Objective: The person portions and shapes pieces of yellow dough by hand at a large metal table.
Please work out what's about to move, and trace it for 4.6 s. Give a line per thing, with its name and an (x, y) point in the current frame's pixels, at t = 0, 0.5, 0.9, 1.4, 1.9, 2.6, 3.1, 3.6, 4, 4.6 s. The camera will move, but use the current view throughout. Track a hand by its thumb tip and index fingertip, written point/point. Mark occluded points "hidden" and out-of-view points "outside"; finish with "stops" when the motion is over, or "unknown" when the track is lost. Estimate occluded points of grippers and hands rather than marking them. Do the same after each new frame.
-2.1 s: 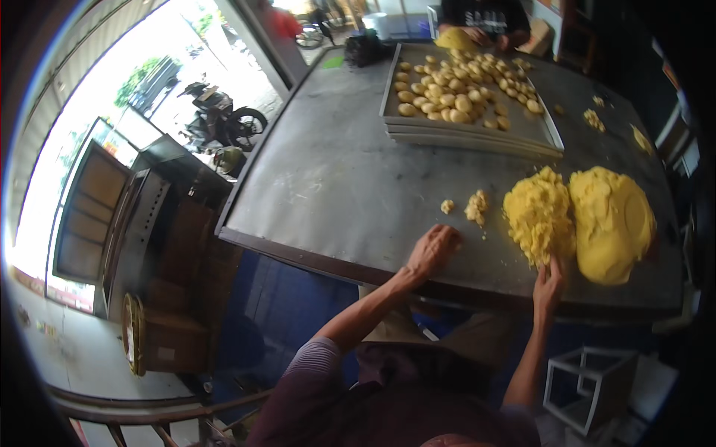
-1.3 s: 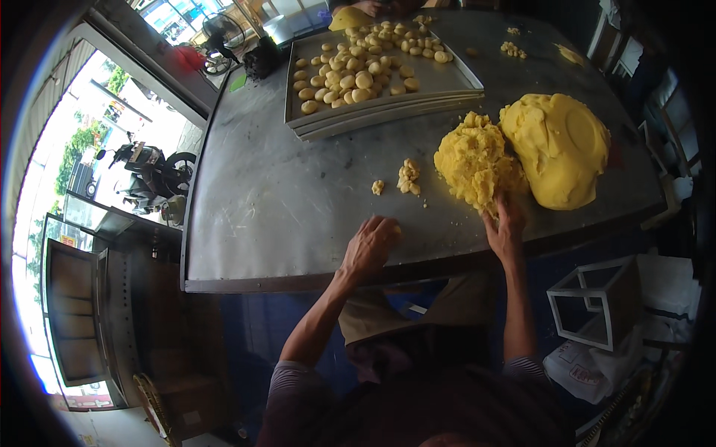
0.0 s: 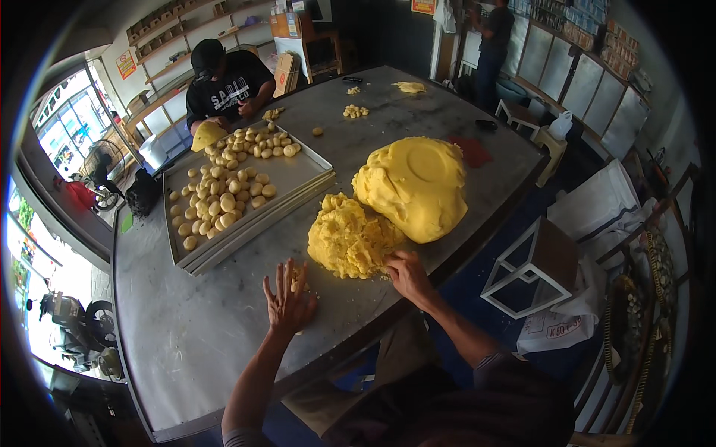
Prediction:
small pale dough piece: (299, 329) (300, 322) (301, 317) (306, 311) (335, 297) (326, 311) (332, 313) (326, 309) (312, 302) hidden
left hand: (309, 294)/(302, 265) (296, 299)/(276, 279) (299, 319)/(289, 314) (302, 309)/(302, 305) (334, 291)/(335, 291) (334, 309)/(323, 303) (340, 310)/(331, 302) (328, 297)/(331, 308) (314, 302)/(315, 298) (313, 303)/(311, 304)
right hand: (390, 269)/(385, 260) (399, 261)/(397, 246) (398, 260)/(394, 254) (419, 264)/(407, 253) (353, 290)/(342, 278) (325, 311)/(318, 308) (326, 312)/(320, 291) (353, 273)/(338, 248) (375, 257)/(370, 245) (390, 253)/(385, 242)

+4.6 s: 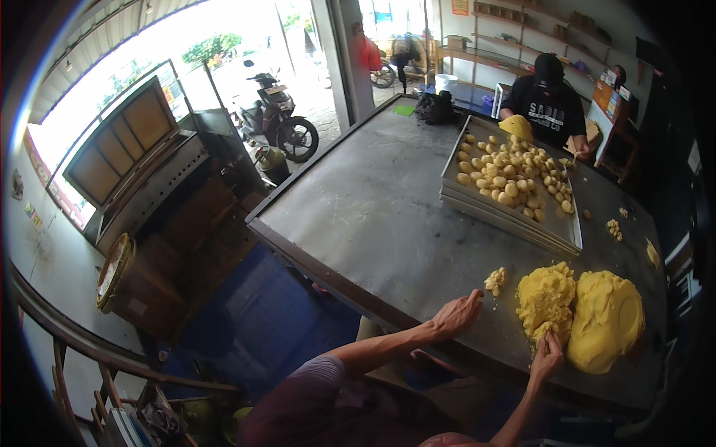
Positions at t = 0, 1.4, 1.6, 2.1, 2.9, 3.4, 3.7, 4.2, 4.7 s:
left hand: (482, 307)/(478, 306) (488, 280)/(491, 267) (484, 281)/(481, 271) (471, 266)/(467, 267) (470, 285)/(468, 279) (453, 289)/(468, 283) (465, 321)/(470, 313) (497, 301)/(500, 279) (489, 304)/(494, 296)
right hand: (543, 339)/(549, 330) (530, 342)/(539, 333) (530, 341)/(536, 337) (537, 346)/(543, 338) (531, 340)/(534, 337) (535, 353)/(545, 342) (540, 347)/(543, 341) (545, 356)/(554, 347) (546, 362)/(552, 350)

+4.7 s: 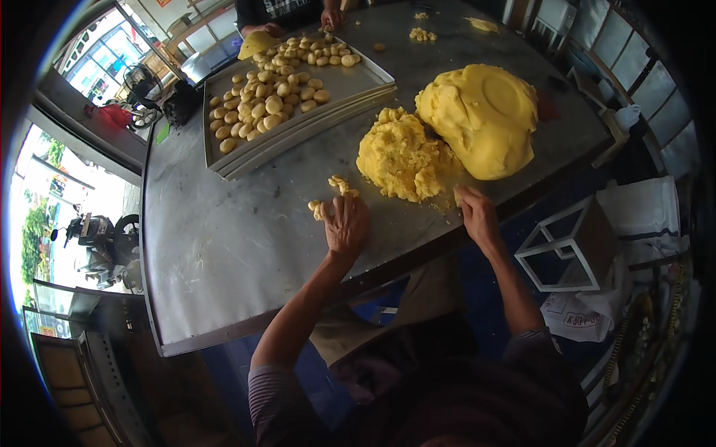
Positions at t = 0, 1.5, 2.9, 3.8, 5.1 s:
small pale dough piece: hidden (364, 232) hidden (351, 245) hidden
left hand: (360, 208)/(357, 198) (370, 230)/(360, 223) (363, 233)/(361, 227) (347, 240)/(349, 229) (356, 210)/(341, 183)
right hand: (466, 201)/(460, 187) (371, 232)/(362, 221) (435, 199)/(437, 177) (431, 193)/(437, 169) (449, 196)/(448, 181)

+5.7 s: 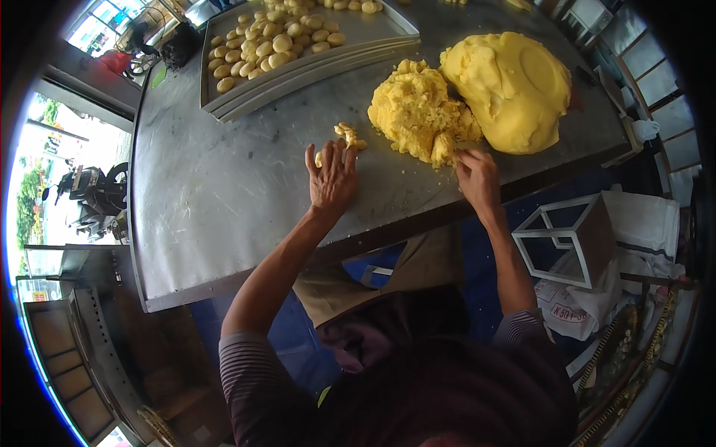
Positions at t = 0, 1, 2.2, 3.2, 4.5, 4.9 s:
small pale dough piece: hidden (366, 188) (381, 180) (353, 188) hidden hidden
left hand: (348, 166)/(349, 147) (353, 180)/(358, 179) (391, 195)/(385, 184) (351, 183)/(351, 173) (333, 174)/(333, 161) (355, 160)/(345, 148)
right hand: (463, 162)/(458, 149) (419, 193)/(406, 168) (374, 189)/(375, 166) (451, 164)/(456, 138) (455, 160)/(456, 137) (470, 161)/(471, 139)

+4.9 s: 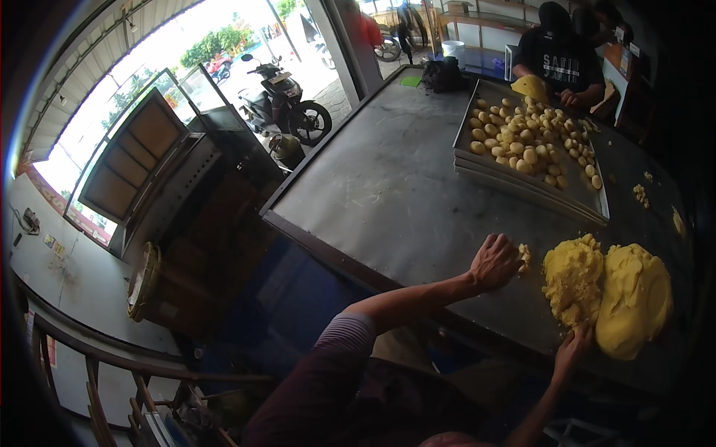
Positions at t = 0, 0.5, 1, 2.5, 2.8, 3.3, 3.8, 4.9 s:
small pale dough clump: hidden (488, 291) hidden (519, 312) (523, 318) (516, 308) (519, 312) hidden
left hand: (512, 275)/(513, 262) (519, 271)/(523, 255) (498, 282)/(501, 272) (521, 317)/(524, 302) (522, 329)/(526, 309) (526, 316)/(523, 303) (521, 316)/(519, 308) (493, 293)/(497, 286)
right hand: (572, 335)/(584, 320) (567, 336)/(574, 328) (563, 346)/(574, 333) (525, 313)/(531, 293) (525, 312)/(532, 288) (573, 325)/(580, 315) (522, 315)/(531, 290) (567, 324)/(577, 307)

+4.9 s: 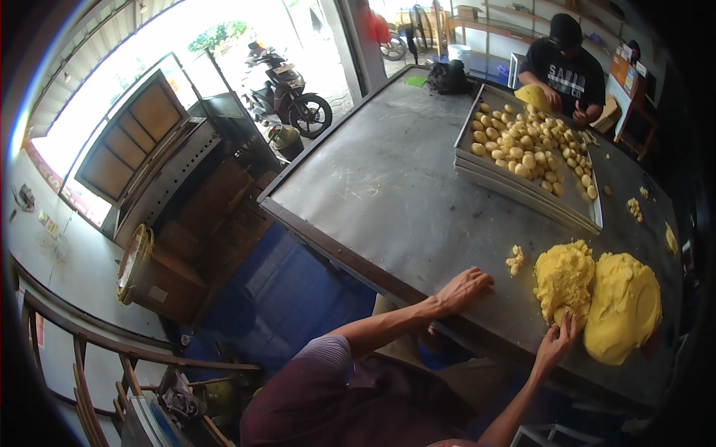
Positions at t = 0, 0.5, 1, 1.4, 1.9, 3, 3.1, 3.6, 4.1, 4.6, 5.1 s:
small pale dough piece: hidden hidden hidden hidden hidden hidden hidden (479, 296) (483, 296) (487, 296) (525, 305)
left hand: (486, 291)/(490, 284) (496, 260)/(494, 253) (494, 265)/(505, 252) (511, 260)/(515, 246) (481, 253)/(489, 250) (480, 285)/(489, 275) (482, 296)/(487, 288) (510, 279)/(522, 256) (498, 280)/(505, 266) (486, 290)/(485, 280) (524, 296)/(524, 296)
right hand: (556, 326)/(567, 310) (553, 325)/(564, 310) (552, 323)/(568, 310) (552, 319)/(568, 309) (563, 330)/(571, 318) (561, 327)/(574, 313) (556, 331)/(569, 317) (557, 336)/(563, 326) (554, 342)/(565, 327) (562, 342)/(572, 327) (535, 324)/(539, 306)

